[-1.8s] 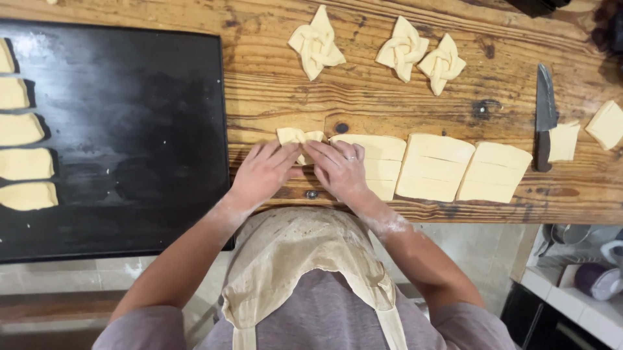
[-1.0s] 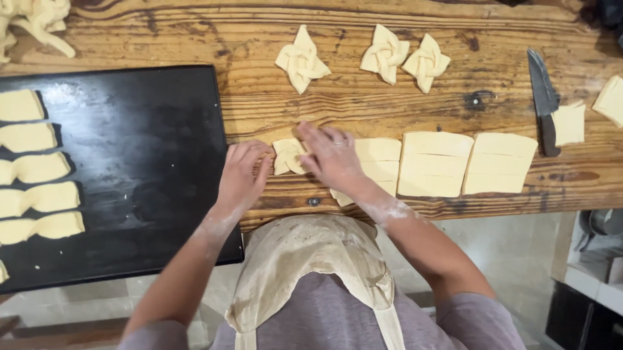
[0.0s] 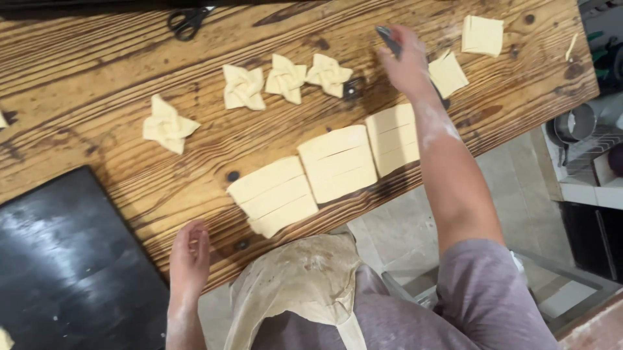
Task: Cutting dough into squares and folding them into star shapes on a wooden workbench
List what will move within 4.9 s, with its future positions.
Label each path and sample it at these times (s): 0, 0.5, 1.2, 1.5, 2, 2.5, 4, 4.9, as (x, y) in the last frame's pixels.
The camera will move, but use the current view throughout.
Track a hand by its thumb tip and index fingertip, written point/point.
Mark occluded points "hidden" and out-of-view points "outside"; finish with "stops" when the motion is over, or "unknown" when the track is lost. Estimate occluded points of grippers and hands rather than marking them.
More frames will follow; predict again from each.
slit dough square / pinwheel star: (447, 75) (446, 71) (361, 111) (264, 145) (202, 157) (203, 162) (214, 144) (216, 142)
left hand: (203, 233)/(203, 222) (292, 187)/(289, 179) (348, 113)/(345, 107) (254, 152)/(244, 148) (200, 163)/(193, 167) (212, 180)/(206, 175) (215, 166)/(221, 160) (221, 160)/(209, 151)
right hand: (383, 50)/(391, 28) (450, 80)/(462, 73) (369, 100)/(369, 77) (270, 137)/(262, 118) (217, 176)/(210, 165) (222, 174)/(216, 170) (231, 156)/(230, 149) (228, 157)/(226, 153)

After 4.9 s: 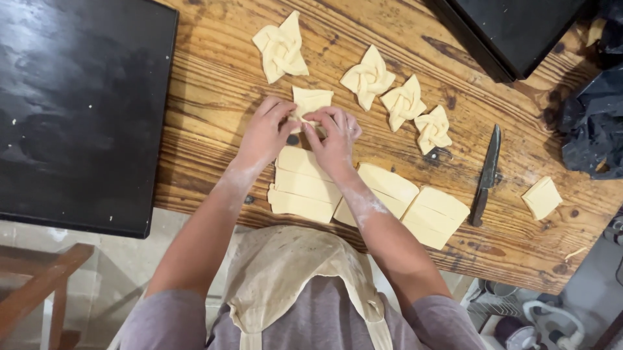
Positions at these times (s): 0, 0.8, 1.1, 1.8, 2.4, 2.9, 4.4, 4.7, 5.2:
slit dough square / pinwheel star: (311, 108) (313, 110) (313, 110) (309, 110) (318, 106) (322, 112) (330, 110) stops
left hand: (297, 123)/(295, 108) (310, 119)/(303, 117) (309, 112)/(301, 109) (292, 129)/(294, 115) (315, 115)/(305, 99) (305, 113)/(309, 109) (327, 113)/(330, 107) (325, 115)/(321, 107) (329, 117)/(328, 108)
right hand: (304, 126)/(305, 120) (321, 130)/(314, 127) (318, 133)/(316, 112) (304, 127)/(305, 115) (334, 120)/(323, 113) (317, 125)/(320, 118) (330, 117)/(331, 112) (335, 126)/(336, 118) (337, 112)/(341, 108)

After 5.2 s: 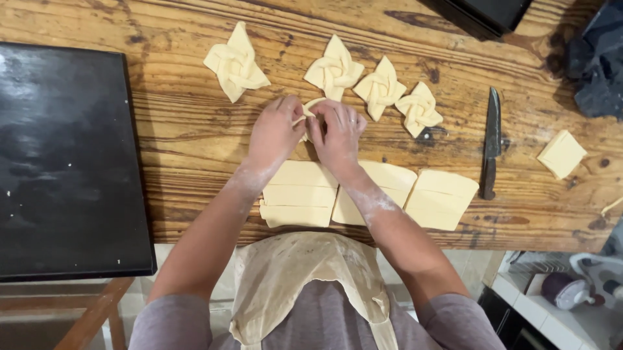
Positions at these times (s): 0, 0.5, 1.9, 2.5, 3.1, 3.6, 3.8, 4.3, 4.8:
slit dough square / pinwheel star: (310, 116) (306, 117) (330, 151) (468, 68) stops
slit dough square / pinwheel star: (562, 154) (562, 154) (562, 154) (562, 154) (557, 149) (328, 151) (283, 152) (231, 120) (212, 123)
left hand: (304, 125)/(300, 116) (301, 131)/(310, 117) (330, 164)/(324, 140) (317, 208)/(317, 195) (300, 213)/(298, 202) (325, 152)/(322, 141) (274, 148)/(274, 140) (221, 128)/(210, 119) (195, 147)/(194, 142)
right hand: (309, 119)/(312, 114) (311, 125)/(315, 115) (357, 184)/(384, 148) (533, 123)/(546, 114) (570, 154)/(591, 157) (331, 158)/(317, 123) (279, 159)/(274, 118) (244, 151)/(234, 145) (211, 149)/(214, 140)

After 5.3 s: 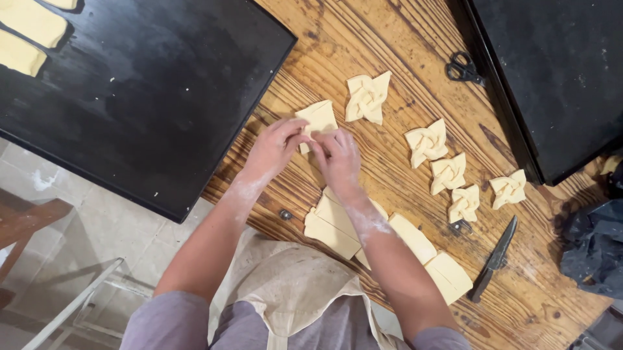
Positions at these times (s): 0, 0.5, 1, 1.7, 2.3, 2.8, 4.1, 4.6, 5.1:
slit dough square / pinwheel star: (316, 124) (318, 128) (319, 128) (331, 134) (329, 135) (325, 147) stops
left hand: (308, 136)/(307, 126) (320, 135)/(313, 119) (324, 133)/(314, 99) (312, 128)/(312, 122) (322, 143)/(307, 131) (316, 143)/(314, 130) (313, 157)/(310, 148) (315, 147)/(314, 141) (317, 144)/(319, 139)
right hand: (310, 143)/(314, 140) (314, 150)/(317, 137) (312, 152)/(319, 133) (320, 150)/(326, 143) (326, 157)/(326, 145) (334, 159)/(327, 157) (321, 163)/(325, 158) (316, 157)/(322, 153) (317, 157)/(317, 145)

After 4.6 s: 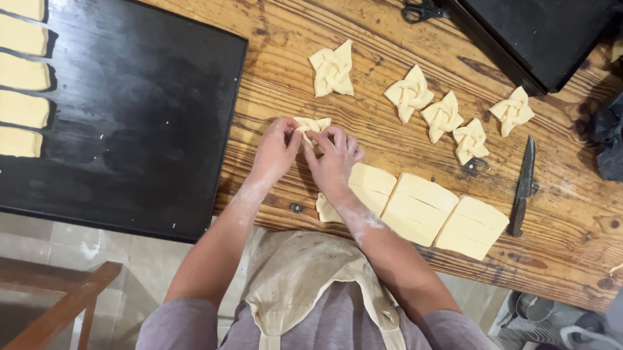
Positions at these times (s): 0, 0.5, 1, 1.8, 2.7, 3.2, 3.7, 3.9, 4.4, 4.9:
rectangular dough strip: (367, 179) (367, 179) (367, 179) (367, 179) (380, 188) (339, 247) (206, 259) (169, 255) (46, 210) outside
left hand: (300, 134)/(298, 129) (300, 131)/(301, 126) (297, 139)/(296, 124) (296, 165)/(306, 150) (371, 179)/(364, 163) (344, 255)/(333, 230) (202, 275)/(184, 257) (161, 270)/(146, 248) outside outside
right hand: (305, 143)/(309, 138) (307, 144)/(303, 132) (319, 156)/(312, 139) (315, 142)/(311, 118) (400, 196)/(401, 172) (355, 266)/(349, 255) (210, 259)/(212, 249) (169, 260)/(176, 253) (69, 207)/(67, 194) outside/(12, 175)

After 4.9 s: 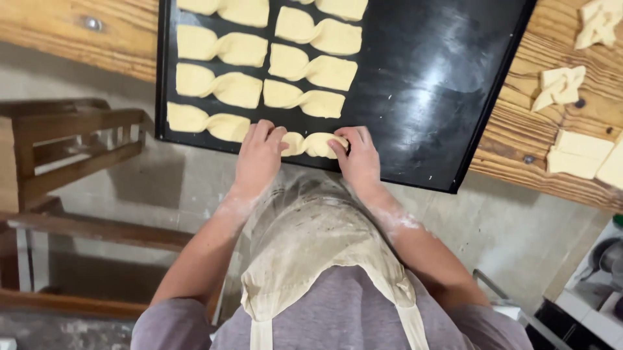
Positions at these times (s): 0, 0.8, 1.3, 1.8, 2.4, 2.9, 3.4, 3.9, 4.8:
rectangular dough strip: (584, 146) (584, 146) (584, 146) (584, 146) (584, 146) outside (607, 169) (533, 136) (429, 31)
left hand: (287, 147)/(280, 135) (281, 132)/(277, 116) (276, 152)/(285, 137) (325, 144)/(330, 142) (444, 179)/(441, 172) (535, 174)/(539, 164) (604, 166)/(597, 154) (525, 132)/(521, 130) (405, 43)/(445, 36)
right hand: (331, 139)/(338, 134) (326, 137)/(338, 128) (350, 146)/(343, 132) (530, 195)/(535, 188) (603, 154)/(620, 139) outside (612, 184)/outside (539, 126)/(525, 136) (477, 28)/(467, 7)

